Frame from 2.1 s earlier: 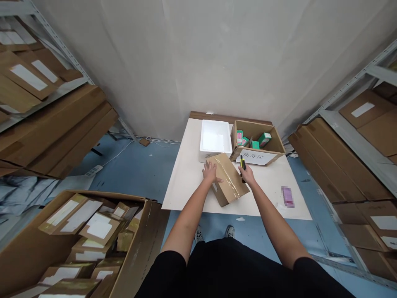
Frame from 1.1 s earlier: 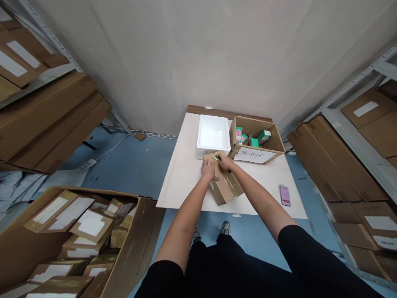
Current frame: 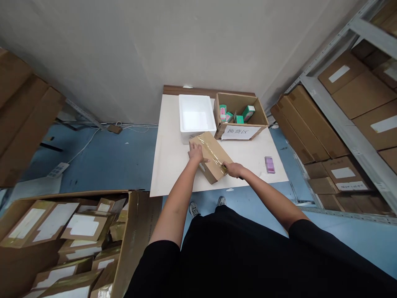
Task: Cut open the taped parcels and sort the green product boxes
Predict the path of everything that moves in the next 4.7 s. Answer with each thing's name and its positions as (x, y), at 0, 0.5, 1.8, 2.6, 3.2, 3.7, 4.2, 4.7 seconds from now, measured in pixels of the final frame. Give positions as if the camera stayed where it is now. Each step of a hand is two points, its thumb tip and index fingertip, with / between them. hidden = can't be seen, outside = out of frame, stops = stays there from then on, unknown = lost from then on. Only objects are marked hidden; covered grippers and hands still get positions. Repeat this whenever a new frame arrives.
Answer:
taped brown cardboard parcel: (211, 157) (212, 157) (202, 158) stops
yellow and black utility knife: (228, 168) (245, 163) (229, 149) (235, 170) (232, 165) (231, 164) (237, 167) (229, 167)
left hand: (212, 161)/(199, 144) (210, 159)/(199, 144) (214, 172)/(217, 158) (216, 170)/(216, 156) (219, 157)/(213, 144) stops
right hand: (227, 174)/(224, 169) (237, 164)/(245, 157) (224, 149)/(227, 146) (231, 165)/(233, 168) (230, 160)/(230, 162) (228, 158)/(229, 162) (232, 162)/(233, 164) (223, 166)/(228, 166)

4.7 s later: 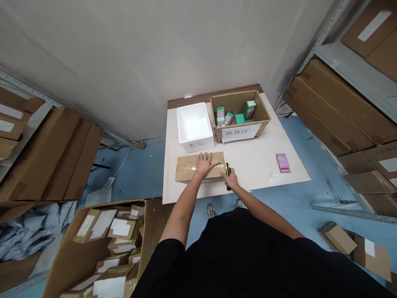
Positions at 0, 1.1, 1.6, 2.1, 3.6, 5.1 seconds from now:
yellow and black utility knife: (228, 172) (230, 170) (227, 172) (211, 143) (230, 168) (245, 173)
left hand: (216, 163)/(211, 153) (215, 162)/(211, 153) (214, 163)/(208, 152) (200, 175)/(195, 166) (216, 176)/(208, 164) (214, 176)/(206, 164)
right hand: (221, 172)/(227, 171) (226, 163)/(228, 167) (220, 174)/(226, 171) (206, 145)/(211, 143) (224, 161)/(227, 164) (238, 168)/(243, 170)

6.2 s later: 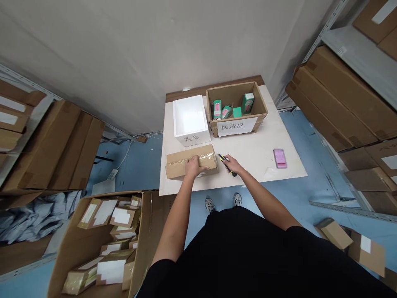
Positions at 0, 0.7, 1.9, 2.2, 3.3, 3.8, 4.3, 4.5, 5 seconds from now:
yellow and black utility knife: (226, 164) (222, 162) (251, 162) (253, 167) stops
left hand: (207, 167)/(200, 161) (206, 168)/(200, 160) (206, 167)/(199, 159) (206, 167)/(200, 158) (181, 163)/(180, 151) (169, 165)/(167, 159) (176, 177)/(180, 179) (179, 189)/(182, 179) (183, 190)/(182, 190)
right hand: (222, 161)/(222, 160) (218, 157)/(217, 157) (248, 162)/(248, 159) (212, 169)/(215, 158) (207, 160)/(214, 151) (208, 147)/(216, 143) (198, 159)/(194, 156) (198, 156)/(194, 145) (195, 150)/(192, 138)

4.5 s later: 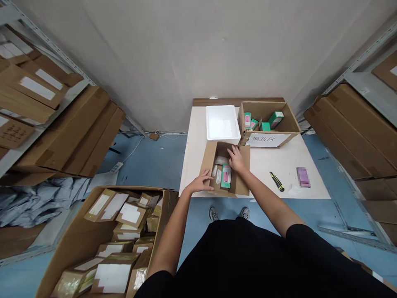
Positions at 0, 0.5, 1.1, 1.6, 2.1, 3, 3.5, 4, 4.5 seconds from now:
taped brown cardboard parcel: (225, 169) (222, 168) (206, 167) (207, 167) (206, 165) (199, 166) stops
green product box: (226, 176) (226, 176) (204, 173) (206, 173) (201, 171) (254, 158) (254, 171) stops
left hand: (213, 190)/(214, 181) (212, 192)/(211, 192) (203, 194)/(204, 193) (205, 193)/(206, 191) (203, 194)/(205, 192) (236, 176)/(233, 162) (251, 171)/(245, 168) (252, 161)/(248, 159) (251, 168)/(252, 165)
right hand: (230, 160)/(227, 149) (226, 155)/(224, 142) (204, 179)/(201, 172) (206, 181)/(207, 168) (203, 181)/(201, 165) (247, 163)/(248, 145) (254, 167)/(251, 166) (255, 174)/(252, 166) (253, 173)/(253, 169)

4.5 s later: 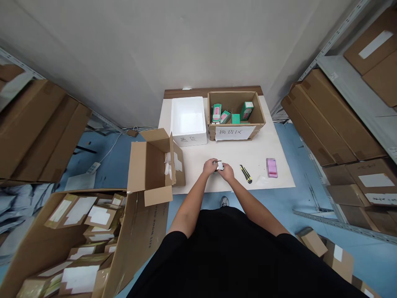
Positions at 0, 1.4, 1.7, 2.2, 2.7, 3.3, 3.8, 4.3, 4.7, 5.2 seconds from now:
light blue bottle: hidden (224, 150) (219, 140) (221, 139) (224, 137) (223, 145) (218, 156) (218, 162) hidden hidden
left hand: (216, 164)/(219, 161) (219, 167)/(210, 148) (227, 148)/(208, 123) (225, 134)/(205, 109) (229, 136)/(210, 108) (230, 141)/(225, 115) (220, 149)/(222, 140) (220, 160)/(223, 156) (219, 174)/(222, 170) (212, 164)/(211, 159)
right hand: (219, 170)/(220, 165) (223, 144)/(232, 137) (218, 138)/(224, 132) (218, 154)/(229, 125) unknown

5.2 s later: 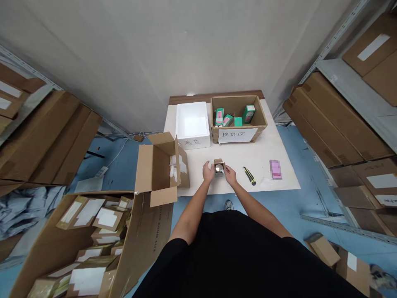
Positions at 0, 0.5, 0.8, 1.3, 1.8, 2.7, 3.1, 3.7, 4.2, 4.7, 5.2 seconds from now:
taped brown cardboard parcel: (164, 167) (164, 167) (164, 167) (164, 167) (164, 167) (164, 167) (161, 173) (171, 168) (237, 159) (353, 206) (328, 249)
green product box: (219, 168) (219, 169) (219, 169) (220, 171) (221, 154) (249, 119) stops
left hand: (216, 165)/(215, 161) (218, 170)/(218, 163) (219, 174)/(219, 168) (219, 175)/(220, 169) (221, 155)/(220, 149) (218, 118)/(217, 106) (165, 172)/(163, 163) (169, 197)/(169, 197) (223, 192)/(225, 194) (314, 219)/(320, 220) (311, 213)/(320, 204)
right hand: (223, 168)/(222, 167) (223, 173)/(221, 169) (223, 172)/(223, 169) (220, 175)/(223, 168) (223, 155)/(224, 151) (228, 118)/(230, 106) (168, 167)/(164, 155) (184, 193)/(184, 194) (243, 193)/(245, 196) (335, 233)/(340, 238) (333, 225)/(343, 216)

